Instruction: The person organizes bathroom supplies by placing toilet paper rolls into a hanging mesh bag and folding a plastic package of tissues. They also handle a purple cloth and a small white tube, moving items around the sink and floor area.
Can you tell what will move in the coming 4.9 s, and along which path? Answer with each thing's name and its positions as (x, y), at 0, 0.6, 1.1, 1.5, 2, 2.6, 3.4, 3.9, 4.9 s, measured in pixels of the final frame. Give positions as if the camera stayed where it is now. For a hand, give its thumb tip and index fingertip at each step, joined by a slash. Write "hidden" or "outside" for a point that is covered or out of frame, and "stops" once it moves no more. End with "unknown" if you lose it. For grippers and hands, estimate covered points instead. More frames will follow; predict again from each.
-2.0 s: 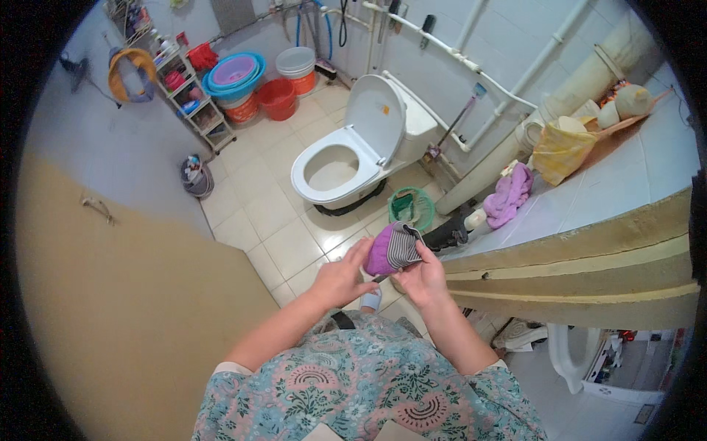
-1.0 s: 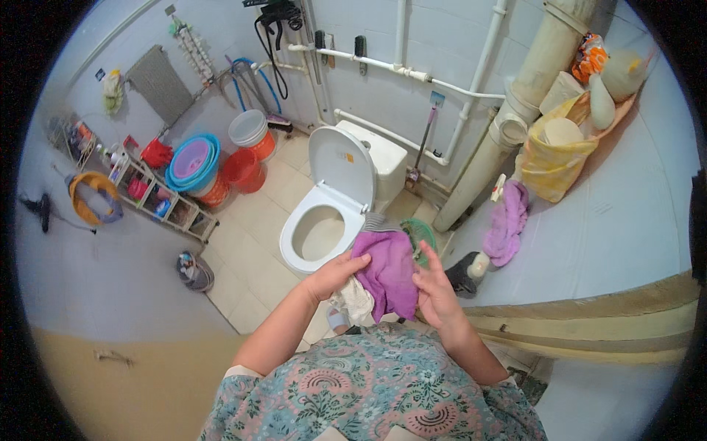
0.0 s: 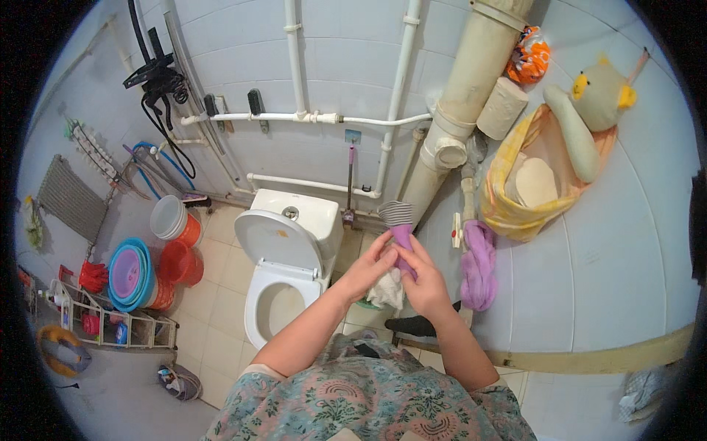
purple cloth with striped cuff: (402, 237) (448, 183) (469, 194) (471, 198) (469, 202) (453, 215) (453, 215) hidden hidden
white wiping cloth: (387, 289) (425, 218) (459, 239) (445, 202) (442, 216) (439, 367) outside (522, 430) (604, 347)
left hand: (396, 251)/(395, 231) (443, 190)/(450, 180) (476, 220)/(484, 211) (480, 217)/(479, 216) (468, 193)/(472, 194) (437, 366)/(463, 359) outside/(476, 439) (519, 421)/(521, 418) (578, 305)/(576, 293)
right hand: (407, 272)/(399, 246) (455, 283)/(457, 261) (463, 303)/(470, 276) (459, 306)/(468, 277) (457, 302)/(470, 271) (440, 374)/(449, 357) outside (537, 433)/(539, 426) (608, 342)/(606, 340)

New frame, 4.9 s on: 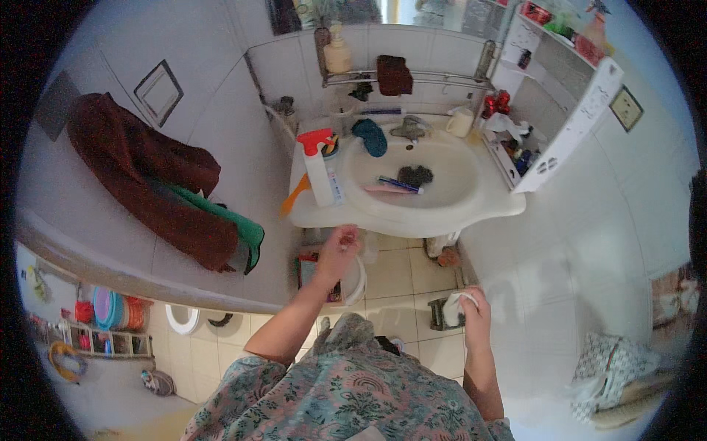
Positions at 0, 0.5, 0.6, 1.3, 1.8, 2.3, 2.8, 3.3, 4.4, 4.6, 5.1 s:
white wiping cloth: (457, 306) (452, 244) (448, 217) (301, 260) (351, 363) outside (376, 408) (358, 390) (390, 389) (388, 394) (381, 415)
large beige tube: (405, 430) (405, 430) (405, 430) (405, 430) (405, 430) (405, 430) (405, 430) (405, 430) (400, 431) outside (389, 436)
small white tube with red band: hidden hidden hidden hidden hidden hidden (405, 437) (405, 437) (405, 435) (400, 426) (388, 401)
flat green and white packet: (406, 421) (406, 421) (406, 421) (406, 421) (406, 421) (406, 421) (406, 421) (406, 421) (403, 435) (402, 438) (384, 420)
left hand: (359, 245)/(354, 230) (327, 187)/(296, 171) (340, 210)/(309, 186) (308, 269)/(307, 265) (348, 368)/(335, 366) outside (386, 418)/(377, 416) (406, 406)/(394, 416) (411, 422)/(409, 434) (405, 437)/(406, 439) (388, 440)/(380, 429)
right hand: (464, 298)/(460, 294) (472, 222)/(465, 227) (450, 210)/(444, 215) (380, 212)/(374, 211) (379, 223)/(375, 225) (374, 296)/(366, 298) (394, 403)/(379, 404) (355, 394)/(350, 394) (395, 392)/(393, 391) (398, 401)/(395, 396) (402, 424)/(387, 416)

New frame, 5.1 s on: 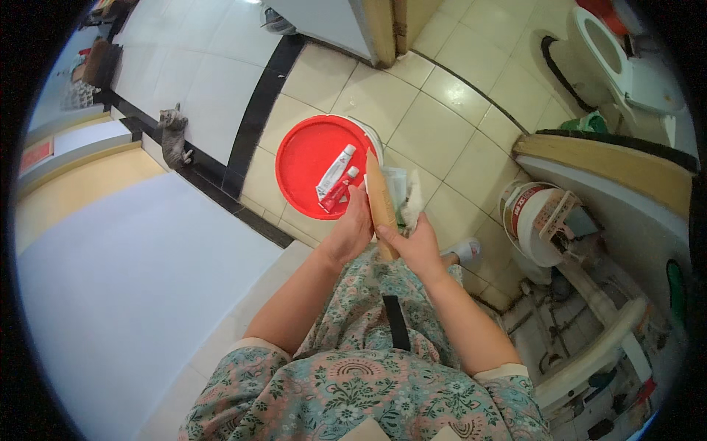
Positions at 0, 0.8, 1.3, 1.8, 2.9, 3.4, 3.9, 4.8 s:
white wiping cloth: (413, 201) (523, 281) (544, 269) (547, 258) (549, 227) (564, 263) (567, 280) (562, 221)
large beige tube: (380, 204) (536, 273) (570, 265) (574, 250) (578, 233) stops
small white tube with red band: (408, 204) (529, 259) (520, 255) (510, 259) (517, 248) (551, 237) (573, 240) (568, 241)
flat green and white packet: (395, 192) (530, 256) (565, 253) hidden hidden hidden hidden hidden
left hand: (362, 187)/(382, 177) (523, 263)/(522, 250) (517, 259)/(514, 249) (506, 264)/(503, 254) (511, 255)/(508, 247) (539, 243)/(538, 229) (558, 231)/(567, 225) (472, 252)/(473, 246)
right hand: (381, 228)/(398, 201) (514, 279)/(514, 267) (568, 258)/(559, 255) (575, 238)/(569, 242) (551, 243)/(551, 232) (558, 271)/(564, 266) (559, 286)/(565, 281) (559, 227)/(561, 225)

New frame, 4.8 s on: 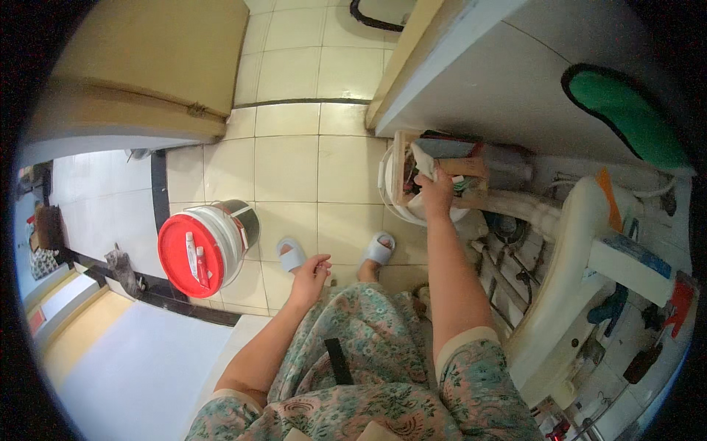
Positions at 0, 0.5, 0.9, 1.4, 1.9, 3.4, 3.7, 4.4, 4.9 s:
white wiping cloth: (424, 165) (339, 240) (257, 252) (250, 290) (266, 297) (284, 293) (296, 278) (439, 236) (442, 215)
white toothpaste tube: (191, 254) (191, 254) (191, 254) (181, 252) (230, 265) (254, 258) (272, 244) (458, 204) (453, 182)
red toothpaste tube: (202, 267) (202, 267) (202, 267) (192, 261) (249, 284) (272, 286) (278, 270) (437, 213) (438, 190)
left hand: (324, 266)/(327, 258) (267, 262)/(259, 252) (214, 272)/(189, 265) (204, 265)/(197, 266) (253, 298)/(247, 280) (216, 276)/(207, 267) (270, 281)/(268, 261) (374, 262)/(367, 233) (355, 289)/(349, 262)
right hand: (423, 174)/(429, 168) (341, 244)/(342, 218) (260, 263)/(262, 250) (239, 281)/(247, 275) (245, 283)/(253, 273) (269, 268)/(274, 266) (281, 263)/(287, 266) (450, 211)/(445, 212) (459, 192)/(450, 192)

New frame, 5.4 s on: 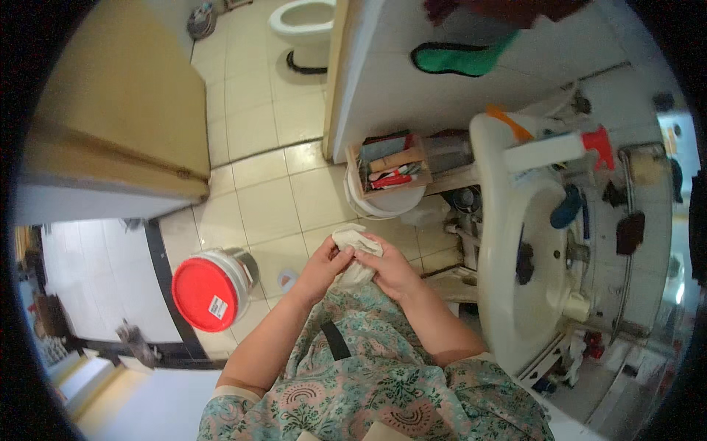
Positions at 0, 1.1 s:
white wiping cloth: (355, 251) (338, 254)
left hand: (346, 247)/(349, 236) (329, 228)/(341, 220)
right hand: (364, 241)/(356, 231) (531, 172)/(530, 157)

